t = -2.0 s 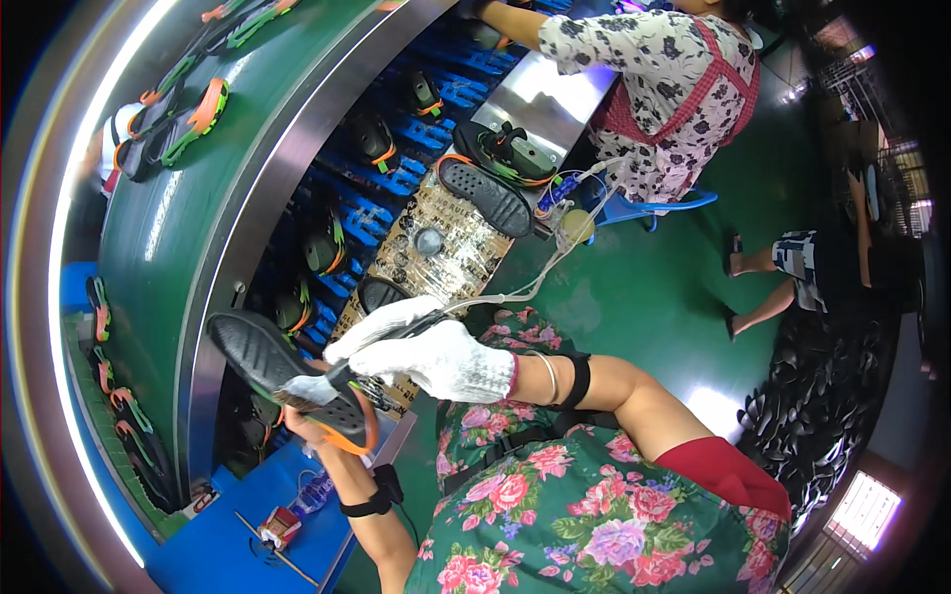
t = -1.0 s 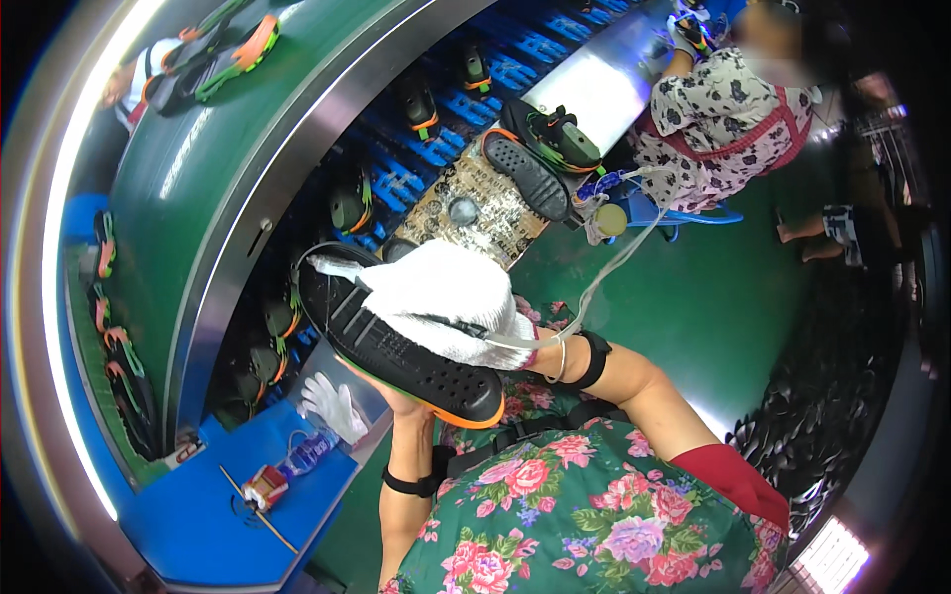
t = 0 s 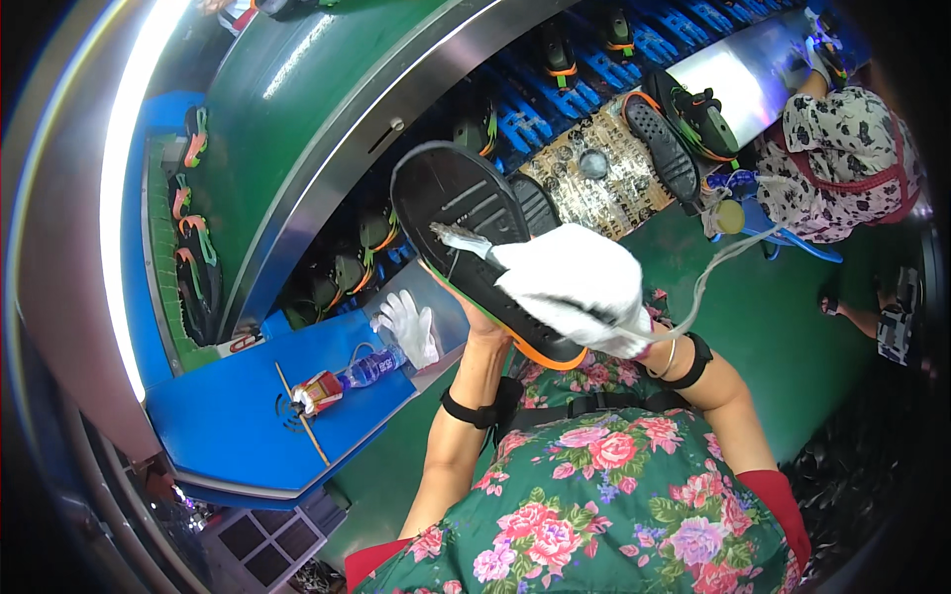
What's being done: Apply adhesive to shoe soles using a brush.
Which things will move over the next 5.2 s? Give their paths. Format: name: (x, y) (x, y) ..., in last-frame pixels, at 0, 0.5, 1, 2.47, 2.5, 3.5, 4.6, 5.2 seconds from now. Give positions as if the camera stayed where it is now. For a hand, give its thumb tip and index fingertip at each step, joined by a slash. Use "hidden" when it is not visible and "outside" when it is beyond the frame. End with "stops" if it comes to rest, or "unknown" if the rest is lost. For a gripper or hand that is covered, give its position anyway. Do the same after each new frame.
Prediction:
glue brush with feed tube: (498, 255) (488, 311) (504, 305) (550, 327) (548, 330) (516, 340) (552, 359) (529, 354)
black sole with orange heel: (483, 255) (460, 256) (443, 246) (443, 246) (444, 246) (445, 229) (489, 219) (539, 239)
left hand: (421, 270)/(490, 220) (398, 277)/(512, 241) (384, 283)/(488, 232) (384, 276)/(486, 228) (389, 273)/(487, 228) (370, 269)/(483, 211) (390, 208)/(518, 183) (482, 193)/(543, 213)
right hand: (533, 298)/(511, 280) (526, 332)/(505, 318) (530, 346)/(511, 335) (572, 350)/(565, 338) (573, 350)/(566, 339) (661, 167)/(665, 141) (578, 387)/(563, 378) (555, 367)/(537, 365)

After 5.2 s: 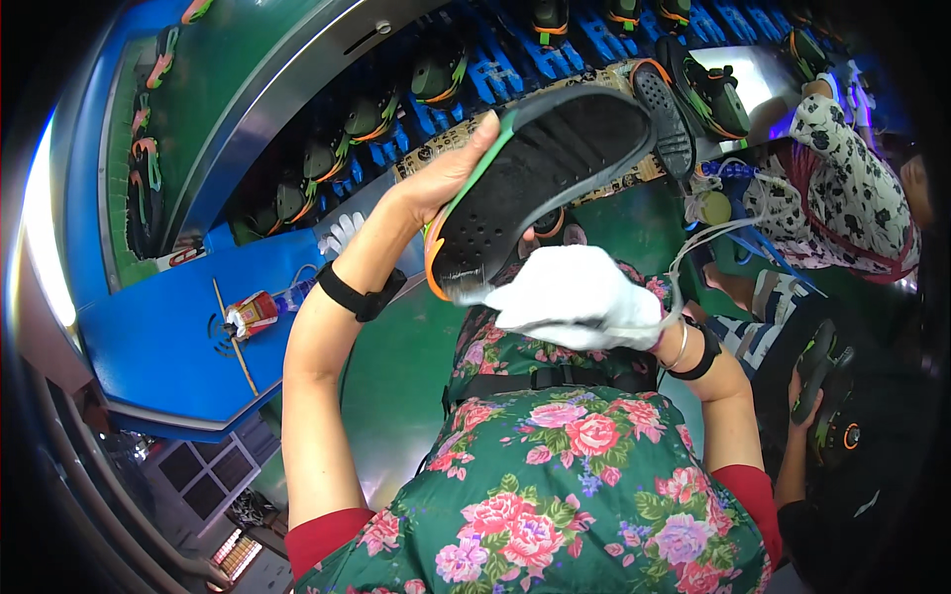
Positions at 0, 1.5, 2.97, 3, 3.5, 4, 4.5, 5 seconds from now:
glue brush with feed tube: (498, 298) (501, 175) (510, 182) (499, 194) (486, 234) (478, 272) (473, 277) (491, 247)
black sole with orange heel: (528, 175) (479, 195) (435, 139) (430, 138) (401, 131) (402, 120) (463, 146) (467, 150)
left hand: (477, 110)/(536, 149) (426, 203)/(498, 175) (397, 165)/(490, 108) (390, 164)/(486, 104) (374, 149)/(464, 92) (346, 153)/(448, 89) (368, 151)/(476, 139) (400, 158)/(486, 144)
right hand: (524, 318)/(506, 313) (530, 207)/(518, 191) (523, 249)/(514, 228) (518, 254)/(506, 233) (516, 265)/(514, 254) (511, 308)/(499, 298) (511, 312)/(492, 298) (521, 261)/(511, 245)

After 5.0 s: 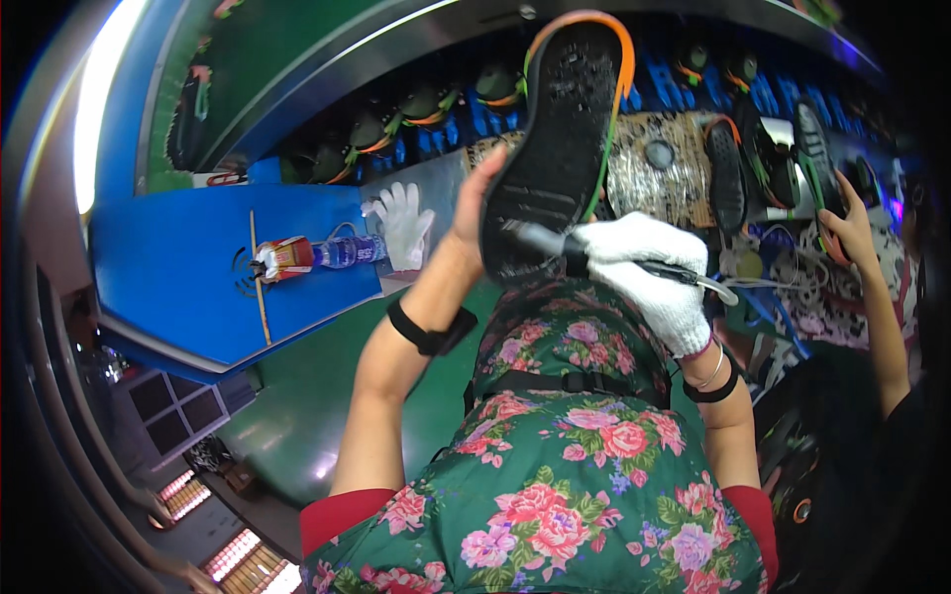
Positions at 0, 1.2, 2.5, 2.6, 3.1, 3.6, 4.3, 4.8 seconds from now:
glue brush with feed tube: (574, 248) (637, 224) (563, 193) (555, 172) (565, 148) (505, 230) (521, 263) (533, 256)
black sole with orange heel: (696, 159) (696, 159) (549, 210) (544, 209) (525, 218) (531, 190) (562, 189) (550, 162)
left hand: (495, 140)/(575, 151) (229, 139)/(233, 128) (445, 205)/(526, 170) (452, 204)/(526, 169) (454, 210)/(561, 185) (438, 205)/(535, 182) (411, 191)/(549, 198) (387, 185)/(522, 163)
right hand: (598, 268)/(594, 251) (662, 231)/(654, 208) (588, 224)/(587, 185) (582, 209)/(582, 190) (575, 205)/(568, 191) (535, 287)/(513, 255) (545, 305)/(531, 283) (537, 307)/(529, 288)

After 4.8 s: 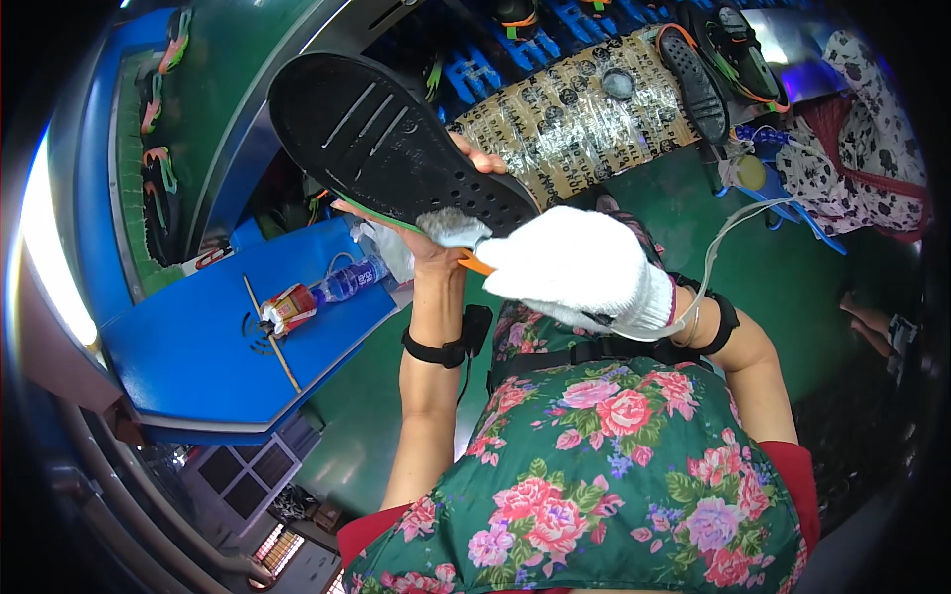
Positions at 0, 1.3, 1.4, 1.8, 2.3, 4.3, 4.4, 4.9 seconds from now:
glue brush with feed tube: (490, 241) (512, 220) (502, 235) (536, 201) (524, 239) (540, 176) (539, 174) (461, 157)
black sole with orange heel: (398, 163) (356, 141) (361, 134) (383, 127) (452, 130) (481, 169) (479, 170) (509, 170)
left hand: (337, 218)/(457, 148) (294, 226)/(406, 117) (297, 215)/(418, 109) (313, 197)/(435, 105) (348, 135)/(489, 88) (430, 203)/(506, 150) (429, 191)/(506, 141) (457, 187)/(523, 150)
right hand: (514, 290)/(493, 276) (541, 264)/(530, 244) (531, 280)/(514, 267) (562, 227)/(557, 205) (557, 276)/(535, 264) (571, 218)/(561, 189) (572, 212)/(562, 185) (525, 193)/(489, 169)

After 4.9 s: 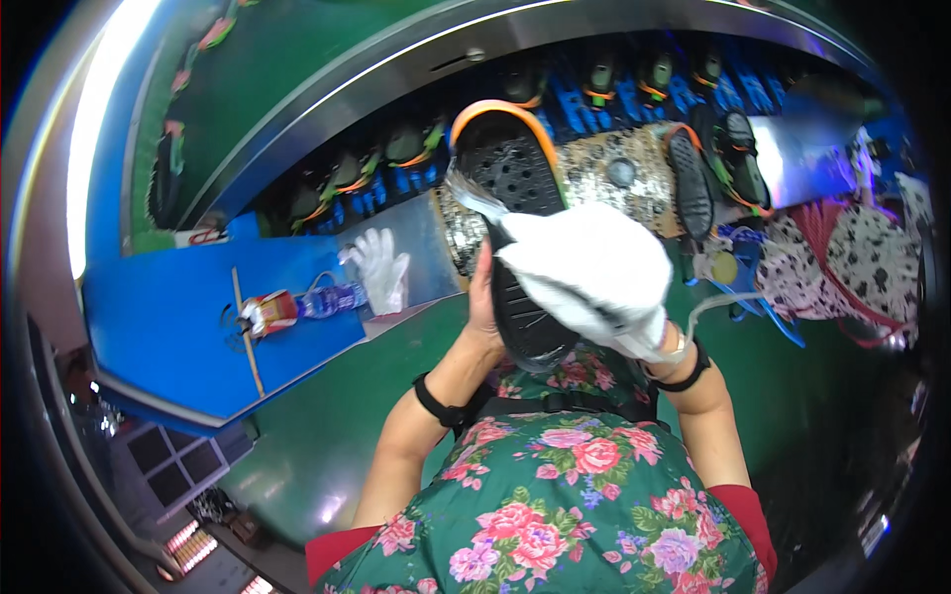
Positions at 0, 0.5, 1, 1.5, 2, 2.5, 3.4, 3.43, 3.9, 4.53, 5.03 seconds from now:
glue brush with feed tube: (505, 220) (518, 195) (515, 232) (500, 289) (509, 270) (495, 324) (536, 225) (528, 233) (568, 254) (680, 273) (722, 321)
black sole with orange heel: (520, 235) (495, 209) (452, 183) (433, 168) (474, 178) (521, 185) (195, 206) (188, 210) hidden hidden hidden
black sole with orange heel: (689, 181) (689, 181) (689, 181) (689, 181) (689, 181) (689, 181) (689, 181) (689, 181) (689, 181) (689, 181) (669, 180)
left hand: (470, 238)/(538, 220) (448, 212)/(521, 195) (414, 194)/(506, 145) (388, 186)/(477, 127) (398, 182)/(509, 150) (439, 171)/(494, 168) (177, 218)/(216, 155) (172, 206)/(200, 155) outside (630, 183)/(629, 166) (666, 186)/(684, 184)
right hand: (549, 263)/(530, 237) (553, 251)/(541, 228) (541, 280)/(530, 252) (526, 325)/(516, 307) (530, 318)/(519, 307) (531, 354)/(507, 346) (562, 237)/(558, 212) (554, 241)/(550, 215) (585, 264)/(580, 241) (699, 283)/(693, 264) (730, 334)/(742, 325)

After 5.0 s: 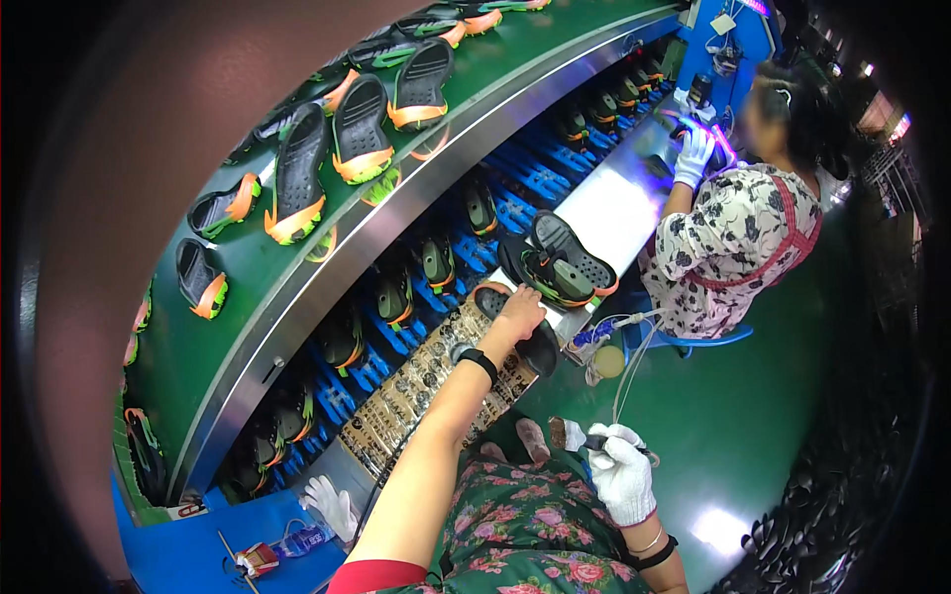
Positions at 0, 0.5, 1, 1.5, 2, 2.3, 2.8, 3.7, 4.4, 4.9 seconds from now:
glue brush with feed tube: (593, 441) (511, 433) (460, 448) (440, 454) (444, 448) (460, 445) (451, 446) (377, 477) (377, 487) (355, 499)
black sole with orange heel: (517, 327) (450, 420) (164, 436) (178, 421) hidden hidden hidden hidden hidden hidden
black sole with orange heel: hidden hidden hidden hidden hidden hidden (188, 299) (262, 448) (409, 470) (405, 482)
left hand: (524, 328)/(539, 314) (435, 401)/(462, 399) (145, 473)/(153, 425) (193, 422)/(159, 423) (169, 340)/(141, 322) (223, 220)/(217, 209) (207, 318)/(202, 313) (272, 466)/(279, 450) (349, 479)/(395, 440) (355, 497)/(400, 457)
right hand: (609, 446)/(615, 432) (536, 430)/(518, 415) (478, 443)/(469, 431) (453, 449)/(447, 441) (462, 444)/(452, 433) (479, 445)/(470, 436) (469, 444)/(456, 435) (396, 466)/(380, 452) (402, 495)/(389, 482) (390, 519)/(368, 506)

